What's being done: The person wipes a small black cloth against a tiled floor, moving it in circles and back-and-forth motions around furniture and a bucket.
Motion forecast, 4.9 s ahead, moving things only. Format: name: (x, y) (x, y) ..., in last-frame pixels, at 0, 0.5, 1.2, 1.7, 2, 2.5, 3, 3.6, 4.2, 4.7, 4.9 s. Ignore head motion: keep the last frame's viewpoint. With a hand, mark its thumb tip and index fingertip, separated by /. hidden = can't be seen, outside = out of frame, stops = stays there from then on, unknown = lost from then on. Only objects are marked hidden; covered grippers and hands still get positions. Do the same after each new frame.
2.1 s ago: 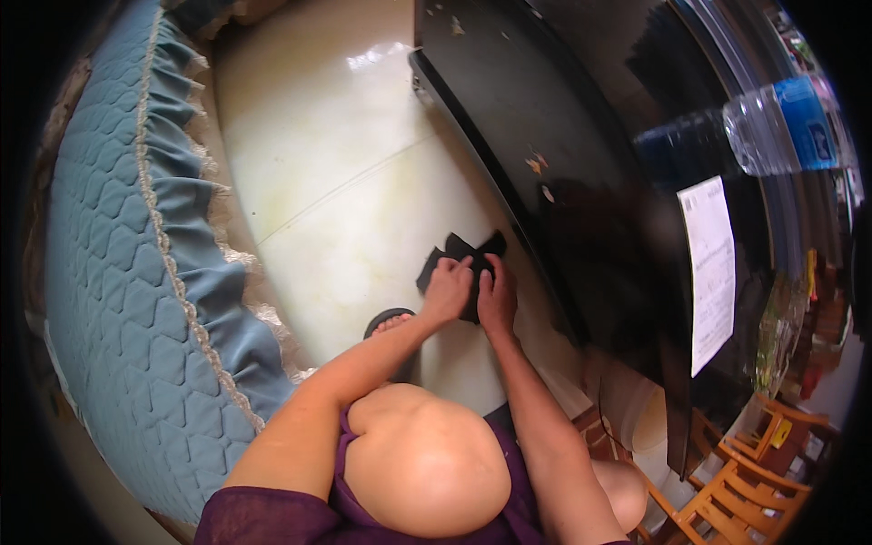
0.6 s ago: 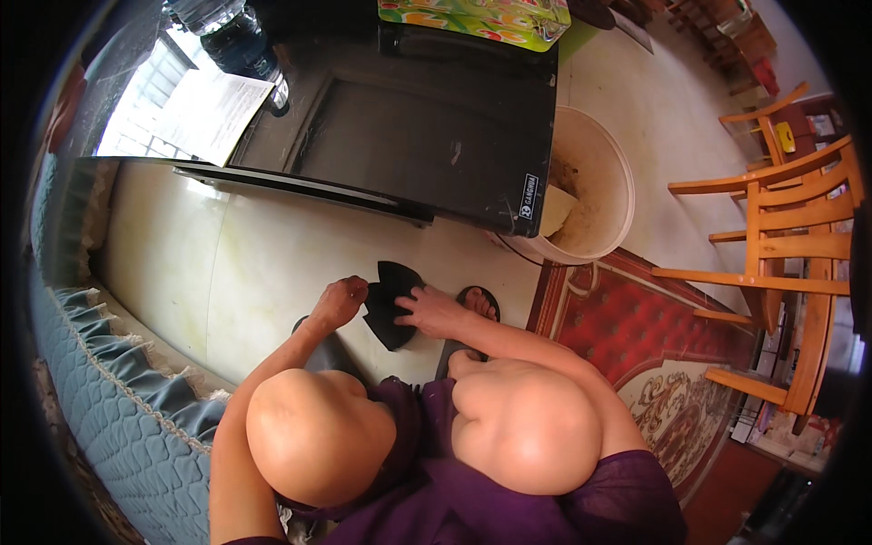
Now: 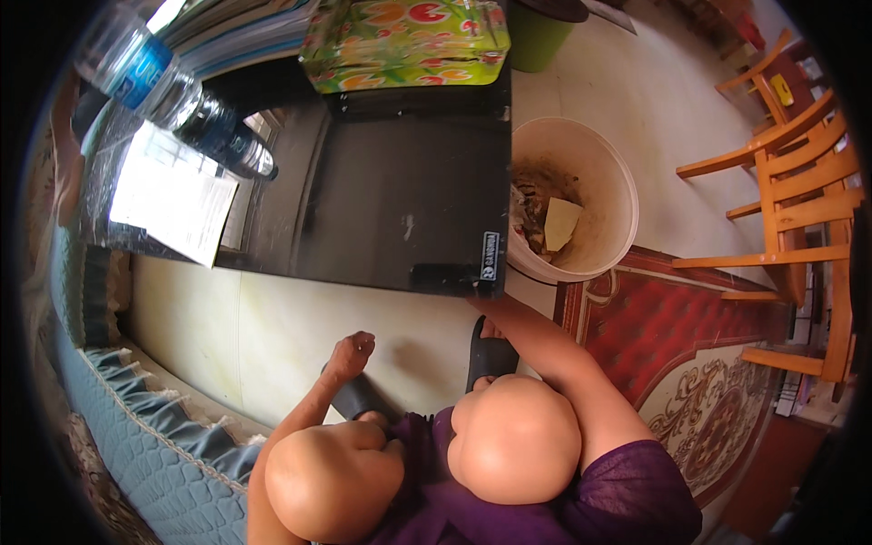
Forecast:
small black cloth: (466, 312) (506, 293) (412, 295) (581, 330) (651, 299) (710, 175) (665, 151) (701, 178) (477, 297) (454, 307) (465, 315)
white paper slip: (187, 211) (187, 211) (187, 211) (187, 211) (187, 211) (187, 211) (187, 211) (187, 211) (203, 200) (594, 196) (616, 212)
left hand: (371, 342)/(373, 338) (361, 342)/(362, 338) (362, 347)/(362, 342) (367, 347)/(368, 343) (361, 348)/(364, 343) (424, 309)/(420, 289) (456, 316)/(456, 298) (451, 299)/(441, 297) (216, 255)/(189, 211) (570, 234)/(570, 225) (613, 239)/(615, 216)
right hand: (451, 254)/(448, 238) (525, 321)/(519, 292) (438, 317)/(418, 300) (584, 354)/(588, 333) (679, 311)/(662, 297) (735, 182)/(711, 157) (664, 162)/(656, 154) (737, 197)/(723, 172) (513, 268)/(491, 260) (480, 284)/(473, 274) (482, 289)/(479, 284)

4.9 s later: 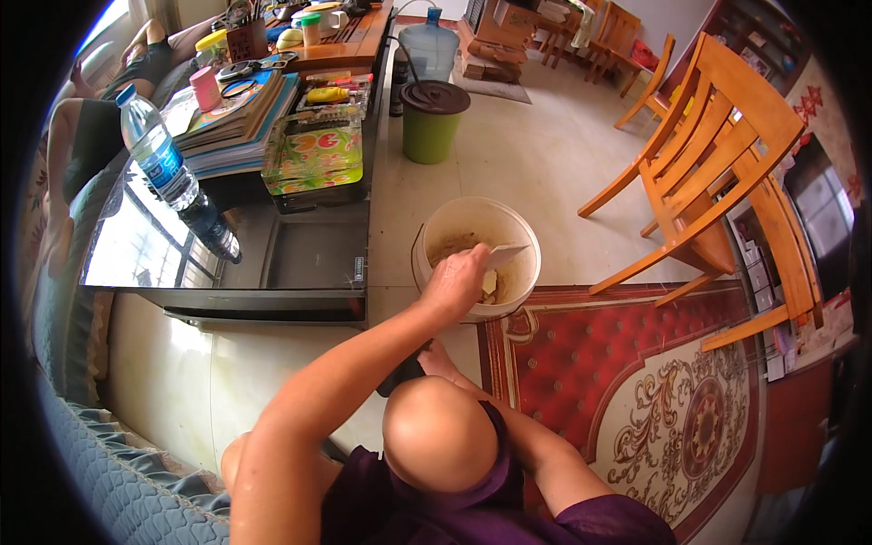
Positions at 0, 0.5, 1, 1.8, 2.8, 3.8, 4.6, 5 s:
small black cloth: (405, 373) (374, 369) (310, 366) (201, 359) (209, 394) (208, 440) (211, 343) (222, 380)
white paper slip: (501, 256) (483, 272) hidden hidden hidden hidden hidden hidden
left hand: (486, 271)/(483, 253) (331, 352)/(327, 354) (267, 355)/(271, 352) (177, 369)/(173, 366) (232, 387)/(214, 379) (223, 432)/(208, 433) (240, 343)/(227, 330) (252, 372)/(234, 368)
right hand: (414, 348)/(413, 346) (391, 365)/(388, 363) (337, 363)/(323, 355) (231, 324)/(226, 330) (240, 400)/(232, 398) (131, 451)/(139, 435) (199, 381)/(204, 378) (218, 370)/(213, 369)

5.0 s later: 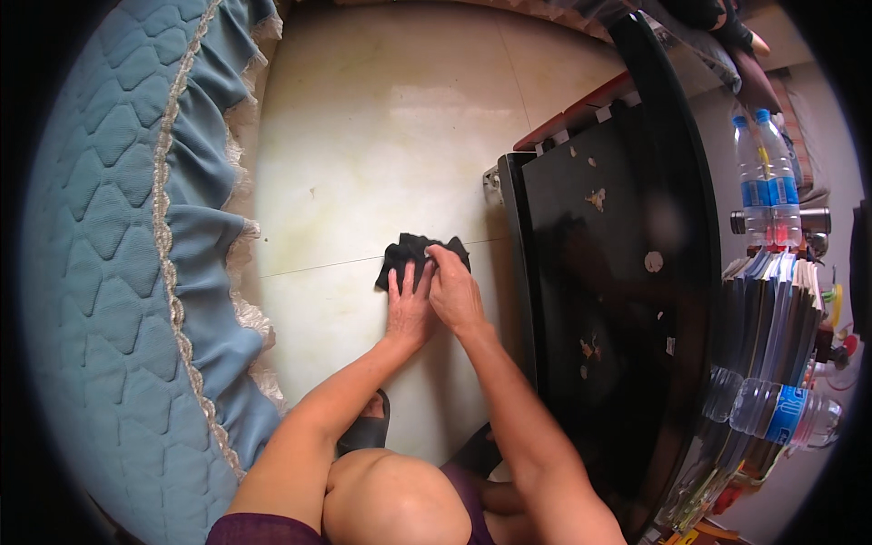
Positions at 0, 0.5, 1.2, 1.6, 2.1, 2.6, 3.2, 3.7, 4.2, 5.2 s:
small black cloth: (418, 260) (479, 211) (460, 259) (479, 220) (415, 312) (384, 253) (418, 327) (422, 217) (362, 276) (463, 247)
left hand: (440, 302)/(439, 273) (501, 247)/(497, 236) (438, 298)/(448, 273) (469, 271)/(477, 251) (431, 321)/(438, 299) (371, 251)/(381, 226) (425, 364)/(440, 337) (437, 237)/(449, 213) (368, 283)/(371, 265) (465, 261)/(475, 234)
right hand: (437, 267)/(434, 252) (475, 302)/(486, 288) (444, 292)/(452, 266) (475, 246)/(487, 220) (409, 338)/(423, 321) (435, 276)/(446, 261) (465, 309)/(472, 298) (497, 327)/(501, 317) (486, 339)/(489, 333) (499, 314)/(509, 304)

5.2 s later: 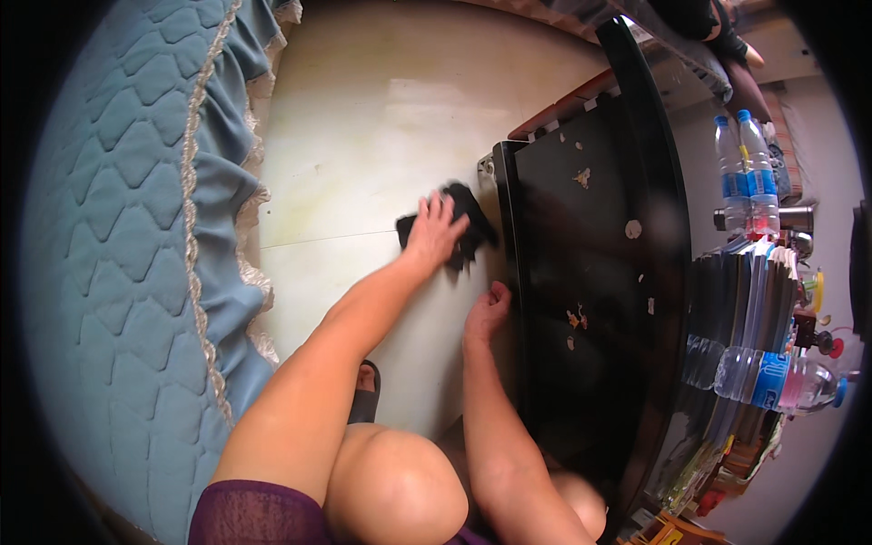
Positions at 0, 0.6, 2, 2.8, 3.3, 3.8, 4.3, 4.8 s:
small black cloth: (454, 228) (453, 203) (341, 194) (291, 188) (359, 282) (404, 341) (391, 166) (440, 51)
left hand: (455, 242)/(465, 216) (490, 216)/(494, 196) (355, 218)/(347, 196) (306, 210)/(294, 192) (377, 289)/(344, 285) (374, 346)/(371, 340) (218, 173)/(246, 184) (338, 7)/(357, 36)
right hand: (486, 296)/(496, 286) (465, 268)/(475, 259) (471, 289)/(477, 280) (439, 272)/(448, 259) (420, 323)/(431, 315) (458, 355)/(429, 338) (509, 232)/(485, 196) (521, 90)/(492, 82)

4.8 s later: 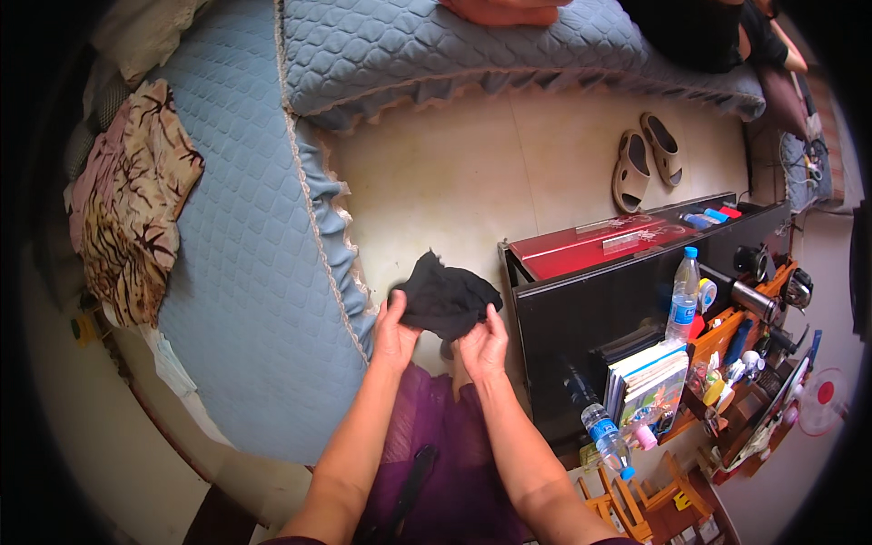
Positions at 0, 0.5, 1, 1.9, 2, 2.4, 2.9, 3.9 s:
small black cloth: (444, 297) (429, 234) (409, 215) (470, 194) (469, 194) (369, 199) (475, 158) (388, 143)
left hand: (394, 294)/(406, 286) (363, 221)/(363, 221) (388, 211)/(398, 198) (458, 216)/(476, 200) (452, 213)/(470, 195) (368, 215)/(356, 198) (477, 174)/(482, 154) (399, 137)/(385, 114)
right hand: (480, 311)/(472, 293) (473, 266)/(479, 262) (409, 222)/(418, 215) (444, 229)/(466, 216) (440, 227)/(463, 213) (372, 230)/(372, 211) (471, 192)/(485, 175) (407, 207)/(409, 193)

